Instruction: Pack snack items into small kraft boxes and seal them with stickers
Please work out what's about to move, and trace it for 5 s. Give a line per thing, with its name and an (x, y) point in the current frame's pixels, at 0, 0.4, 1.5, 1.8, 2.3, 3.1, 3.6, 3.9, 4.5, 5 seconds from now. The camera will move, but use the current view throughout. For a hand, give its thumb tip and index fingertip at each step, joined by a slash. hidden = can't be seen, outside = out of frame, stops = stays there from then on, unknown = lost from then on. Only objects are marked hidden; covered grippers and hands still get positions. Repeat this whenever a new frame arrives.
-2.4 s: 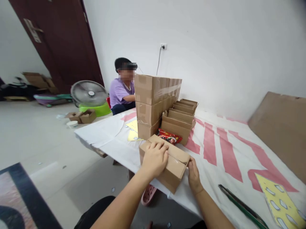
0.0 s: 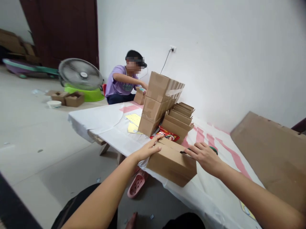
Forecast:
green utility knife: (200, 151) (218, 162) (217, 185) stops
left hand: (162, 148)/(164, 136) (162, 146)/(165, 139) (166, 147)/(162, 144) (167, 147)/(163, 145) (166, 147)/(164, 141) (166, 147)/(165, 141) (166, 146)/(164, 135) (167, 147)/(169, 141) (166, 148)/(168, 144) (166, 148)/(168, 144)
right hand: (195, 153)/(186, 151) (217, 164)/(205, 158) (195, 157)/(191, 155) (196, 157)/(193, 158) (203, 156)/(201, 158) (206, 162)/(203, 162) (223, 213)/(219, 208) (219, 193)/(218, 190) (192, 160)/(189, 157) (194, 157)/(191, 158)

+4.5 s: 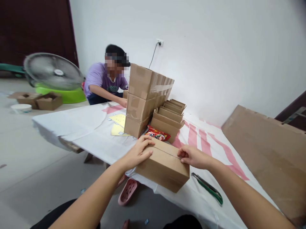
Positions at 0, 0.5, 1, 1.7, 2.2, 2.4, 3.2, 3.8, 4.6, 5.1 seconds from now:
small kraft box: (164, 164) (164, 166) (164, 166) (164, 166) (166, 166) (167, 167) (164, 158) (168, 165) (172, 164) (175, 166)
left hand: (152, 151)/(155, 146) (152, 151)/(155, 145) (152, 150)/(155, 145) (152, 149)/(154, 140) (152, 166)/(156, 156) (152, 173)/(159, 158) (157, 165)/(155, 150) (146, 141)/(148, 147) (151, 154)/(149, 142) (157, 156)/(155, 150)
right hand: (182, 161)/(179, 158) (185, 157)/(181, 159) (184, 156)/(180, 157) (198, 160)/(197, 163) (214, 208)/(214, 206) (211, 190)/(213, 193) (190, 164)/(192, 149) (186, 175)/(183, 178) (191, 178)/(190, 167) (179, 162)/(176, 162)

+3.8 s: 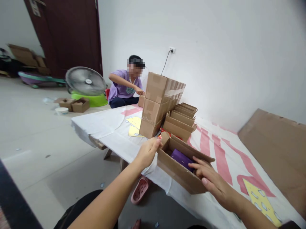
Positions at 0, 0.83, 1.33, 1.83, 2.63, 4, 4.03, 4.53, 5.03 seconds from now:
small kraft box: (183, 167) (186, 167) (189, 169) (194, 169) (191, 159) (185, 154) stops
purple tissue pack: (183, 160) (183, 160) (184, 162) (186, 163) (191, 152) (194, 113) (194, 113) (230, 163) (170, 169)
left hand: (162, 142)/(162, 148) (166, 155)/(164, 144) (172, 157)/(169, 152) (173, 179)/(175, 163) (166, 156)/(161, 158) (195, 110)/(190, 109) (195, 111)/(190, 109) (176, 186)/(182, 172) (164, 164)/(157, 150)
right hand: (201, 178)/(198, 182) (205, 183)/(204, 172) (192, 166)/(188, 165) (188, 173)/(190, 164) (203, 152)/(203, 154) (200, 109)/(200, 111) unknown

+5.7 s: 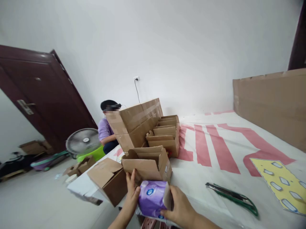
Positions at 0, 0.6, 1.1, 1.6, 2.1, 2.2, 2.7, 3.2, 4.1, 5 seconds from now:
small kraft box: (147, 165) (149, 163) (158, 157) (160, 158) (154, 158) (155, 158) (158, 150) (160, 144) (163, 137) (164, 137)
purple tissue pack: (154, 198) (158, 193) (161, 185) (162, 184) (158, 183) (152, 180) (158, 170) (161, 160) (162, 149) (161, 150)
small kraft box with clear tape: (109, 181) (109, 181) (109, 181) (109, 181) (109, 181) (109, 181) (109, 181) (109, 181) (109, 181) (140, 187)
left hand: (139, 185)/(134, 171) (140, 175)/(130, 171) (151, 166)/(142, 161) (138, 174)/(138, 170) (154, 189)/(151, 178) (149, 184)/(147, 176) (153, 175)/(153, 162) (157, 164)/(156, 153) (162, 153)/(157, 141) unknown
right hand: (164, 214)/(166, 190) (168, 204)/(170, 182) (169, 194)/(173, 176) (169, 192)/(174, 177) (170, 199)/(171, 176) (171, 197)/(172, 176) (173, 198)/(171, 182) (172, 200)/(169, 188) (172, 196)/(170, 190) (170, 193)/(170, 188)

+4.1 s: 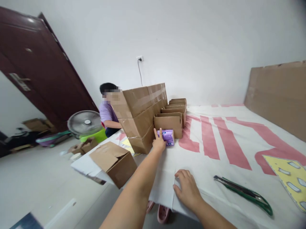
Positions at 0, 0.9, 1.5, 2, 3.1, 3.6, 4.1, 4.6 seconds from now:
green utility knife: (245, 193) (245, 193) (245, 193) (234, 179) (196, 168) (235, 171) (259, 216) (259, 216)
small kraft box with clear tape: (114, 163) (145, 175) (175, 186) (177, 187) (188, 197) (188, 195) (185, 198) (183, 202)
right hand: (177, 185)/(175, 179) (175, 182)/(175, 177) (205, 172)/(200, 163) (233, 178)/(228, 169) (191, 171)/(182, 168) (239, 174)/(229, 162) (233, 169)/(227, 161) (178, 174)/(171, 171)

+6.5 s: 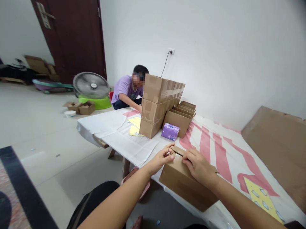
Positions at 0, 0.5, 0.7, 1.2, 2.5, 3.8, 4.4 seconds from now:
left hand: (175, 157)/(174, 157) (176, 157)/(173, 157) (177, 158)/(174, 158) (177, 158)/(174, 159) (177, 158)/(177, 146) (175, 158)/(179, 152) (176, 158)/(179, 149)
right hand: (186, 159)/(184, 163) (187, 158)/(183, 161) (188, 160)/(185, 164) (206, 153)/(204, 156) outside/(230, 224) (190, 160)/(186, 158) (190, 160)/(187, 160)

